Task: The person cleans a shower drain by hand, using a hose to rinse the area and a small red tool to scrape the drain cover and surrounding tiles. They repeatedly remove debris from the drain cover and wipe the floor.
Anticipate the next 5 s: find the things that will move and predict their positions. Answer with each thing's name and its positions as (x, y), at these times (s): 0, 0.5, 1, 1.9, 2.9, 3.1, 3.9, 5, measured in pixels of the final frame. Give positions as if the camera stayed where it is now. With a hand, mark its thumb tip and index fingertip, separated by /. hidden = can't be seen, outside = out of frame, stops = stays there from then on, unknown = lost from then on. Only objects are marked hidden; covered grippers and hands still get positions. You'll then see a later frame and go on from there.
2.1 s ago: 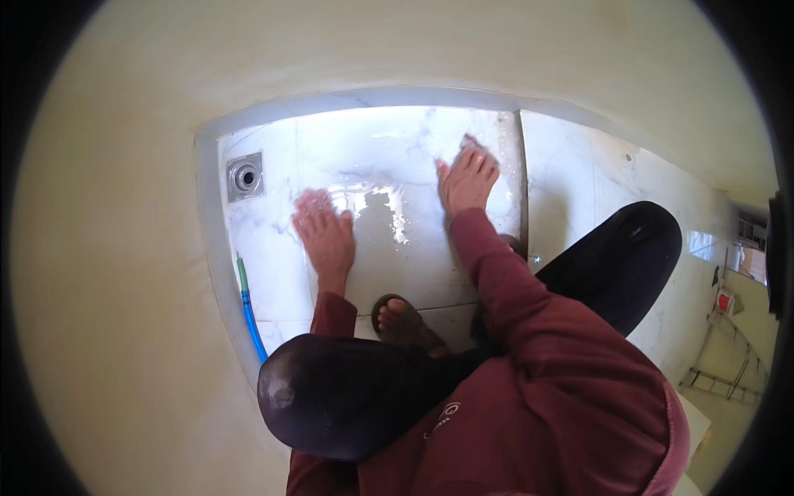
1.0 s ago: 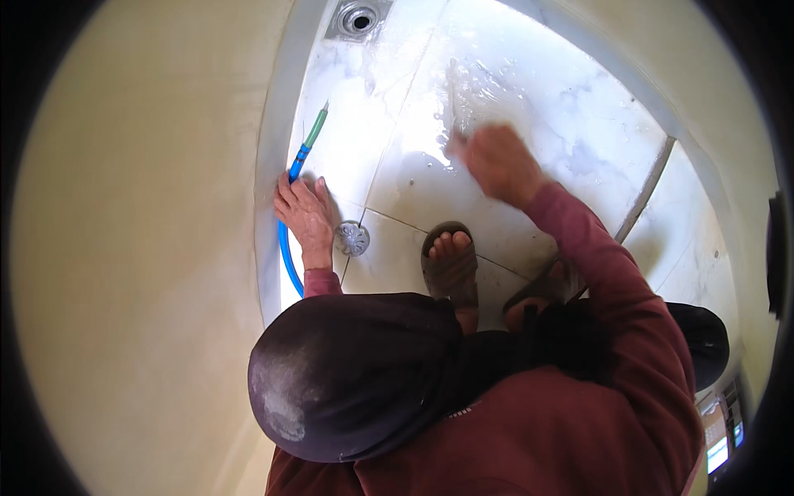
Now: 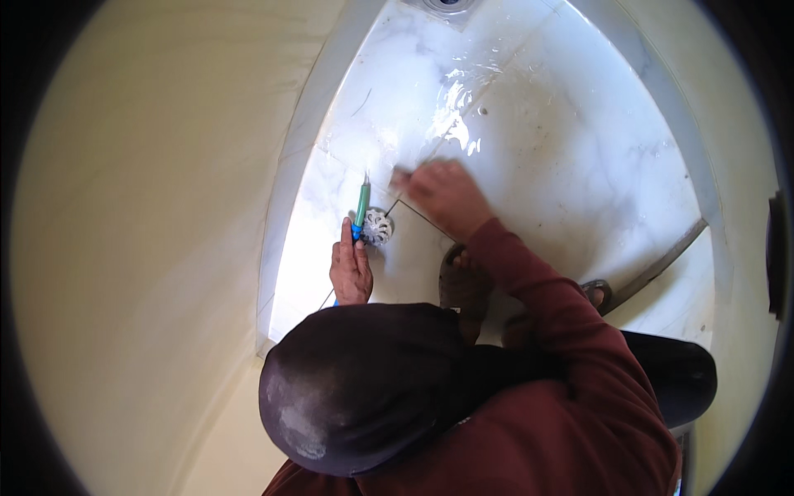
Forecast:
blue hose with green nozzle: (359, 228) (386, 235) (386, 231) (385, 226) (394, 225) (393, 226) (402, 190) (432, 159)
small red scraper: (401, 179) (474, 102) (464, 111) (468, 85) (350, 134) (403, 50) (535, 51) (549, 47)
left hand: (359, 242)/(345, 218) (403, 233)/(365, 199) (397, 228)/(356, 198) (393, 226)/(347, 202) (406, 221)/(353, 207) (404, 221)/(350, 209) (415, 187)/(364, 159) (436, 159)/(398, 128)
right hand: (417, 190)/(405, 181) (477, 140)/(464, 113) (463, 149)/(468, 118) (461, 131)/(474, 94) (380, 128)/(359, 127) (423, 54)/(405, 46) (550, 70)/(542, 50) (545, 27)/(567, 8)

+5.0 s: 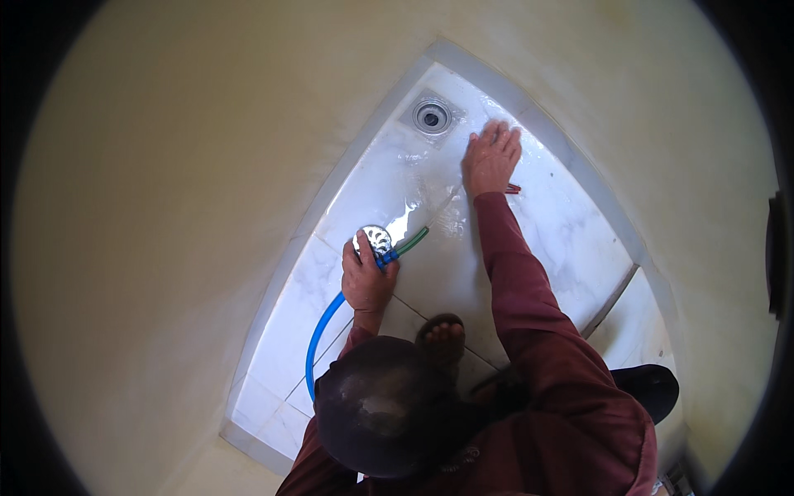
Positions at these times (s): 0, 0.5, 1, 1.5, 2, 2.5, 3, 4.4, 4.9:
blue hose with green nozzle: (387, 258) (390, 258) (392, 260) (395, 259) (396, 261) (393, 259) (392, 258) (540, 317) (606, 356)
left hand: (389, 259)/(359, 231) (392, 260)/(360, 231) (395, 262)/(362, 232) (399, 264)/(366, 232) (401, 265)/(366, 231) (397, 263)/(363, 232) (395, 261)/(363, 230) (515, 312)/(528, 292) (532, 331)/(553, 317)
right hand: (479, 137)/(497, 117) (464, 129)/(467, 117) (437, 132)/(443, 127) (456, 101)/(456, 99) (454, 82)/(456, 77) (430, 135)/(440, 108) (482, 130)/(482, 118) (578, 292)/(568, 293) (625, 310)/(618, 307)

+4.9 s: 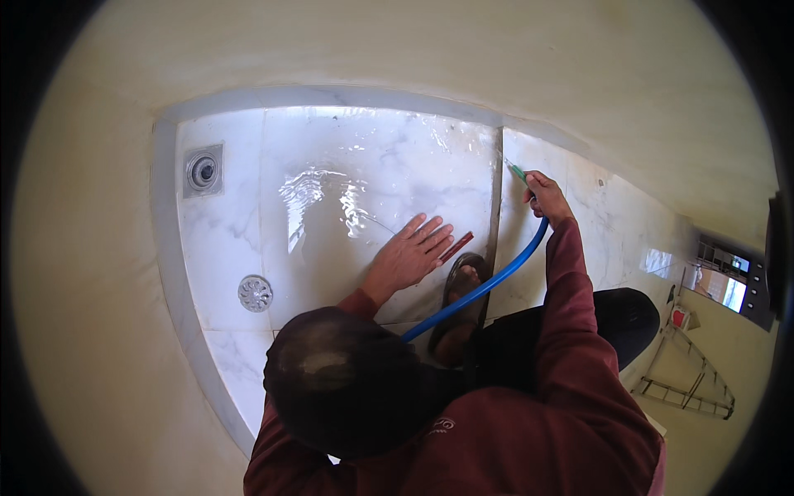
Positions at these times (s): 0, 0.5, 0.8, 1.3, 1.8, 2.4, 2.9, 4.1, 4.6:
blue hose with green nozzle: (541, 229) (517, 232) (511, 244) (480, 294) (472, 282) (462, 283) (458, 271) (442, 297) (441, 285)
left hand: (441, 262)/(453, 236) (455, 213)/(465, 184) (412, 155)/(401, 126) (475, 232)/(483, 213) (460, 163)/(464, 137) (325, 141)/(302, 122) (291, 139)/(285, 111) (359, 260)/(365, 227) (231, 155)/(193, 166)
right hand: (529, 174)/(521, 176) (492, 171)/(481, 166) (478, 186)/(475, 180) (482, 241)/(488, 228) (470, 230)/(474, 214) (439, 225)/(439, 202) (446, 215)/(448, 196) (394, 243)/(385, 228) (398, 227)/(390, 210)

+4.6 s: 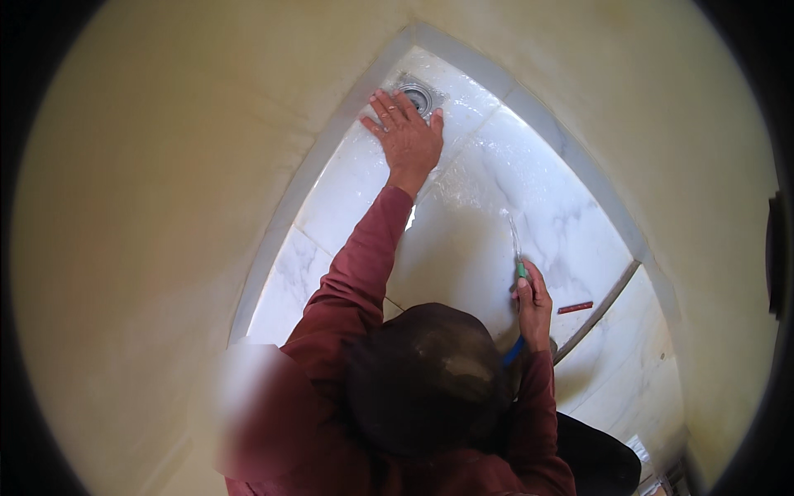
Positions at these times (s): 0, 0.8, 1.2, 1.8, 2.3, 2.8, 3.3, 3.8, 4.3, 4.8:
blue hose with green nozzle: (517, 347) (518, 288) (521, 287) (526, 282) (519, 280) (519, 280) (516, 281) (517, 279) (524, 282) (484, 241)
round metal drain cover: (370, 236) (370, 236) (370, 236) (370, 236) (370, 236) (370, 236) (370, 236) (391, 163) (422, 143) (488, 171)
small red scraper: (574, 308) (574, 308) (574, 308) (574, 308) (574, 308) (574, 308) (574, 308) (574, 308) (574, 308) (585, 286)
left hand: (436, 111)/(396, 89) (467, 92)/(445, 64) (453, 80)/(424, 53) (483, 131)/(488, 102) (449, 85)/(426, 59) (432, 115)/(397, 92) (343, 230)/(336, 207) (412, 181)/(377, 137) (446, 155)/(404, 118) (485, 175)/(485, 149)
right hand: (522, 278)/(524, 260) (531, 214)/(533, 196) (529, 211)/(530, 196) (531, 208)/(531, 194) (529, 206)/(530, 193) (533, 206)/(532, 193) (533, 203)/(534, 189) (533, 207)/(535, 192) (527, 211)/(526, 199) (566, 289)/(581, 285)

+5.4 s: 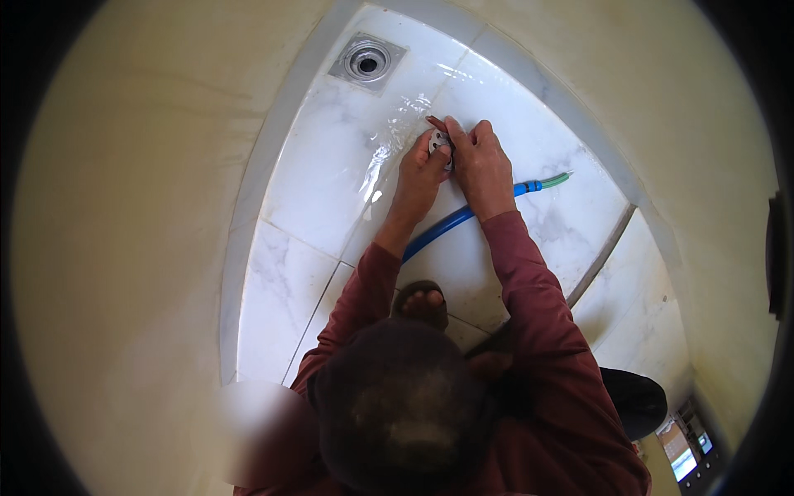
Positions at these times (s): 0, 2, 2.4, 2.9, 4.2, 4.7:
round metal drain cover: (440, 148) (451, 136) (458, 136) (443, 135) (386, 131) (398, 124)
small red scraper: (438, 125) (462, 134) (462, 111) (437, 97) (385, 86) (386, 145)
left hand: (443, 148)/(448, 131) (444, 148)/(452, 122) (446, 139)/(448, 108) (402, 107)/(454, 89) (360, 109)/(396, 83) (365, 108)/(401, 85)
right hand: (456, 155)/(447, 124) (465, 161)/(471, 129) (474, 130)/(478, 107) (450, 124)/(457, 106) (387, 119)/(387, 106) (397, 159)/(395, 148)

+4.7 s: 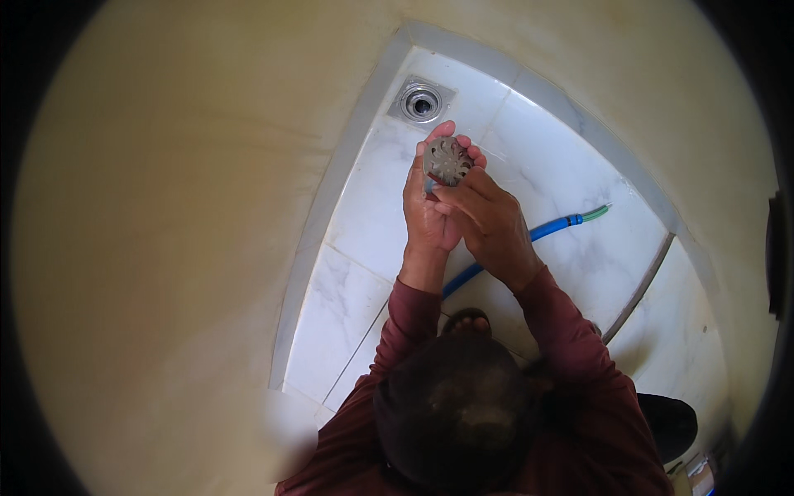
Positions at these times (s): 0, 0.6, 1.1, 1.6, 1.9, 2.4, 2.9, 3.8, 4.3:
round metal drain cover: (447, 162) (431, 165) (426, 168) (435, 196) (394, 195) (408, 193) (405, 188) (405, 191) (405, 195)
small red scraper: (434, 185) (436, 180) (455, 151) (428, 167) (485, 118) (402, 84) (404, 85) (521, 107) (453, 131)
left hand: (417, 149)/(448, 126) (396, 159)/(426, 129) (382, 156)/(418, 125) (409, 177)/(437, 160) (386, 183)/(394, 179) (399, 182)/(400, 183) (403, 181)/(403, 181) (392, 181)/(396, 181) (391, 184)/(392, 182)
right hand: (446, 195)/(443, 186) (442, 192)/(445, 184) (452, 167)/(459, 163) (445, 176)/(450, 173) (489, 127)/(491, 122) (407, 101)/(399, 98) (408, 97)/(405, 93) (512, 129)/(504, 116) (458, 142)/(441, 136)

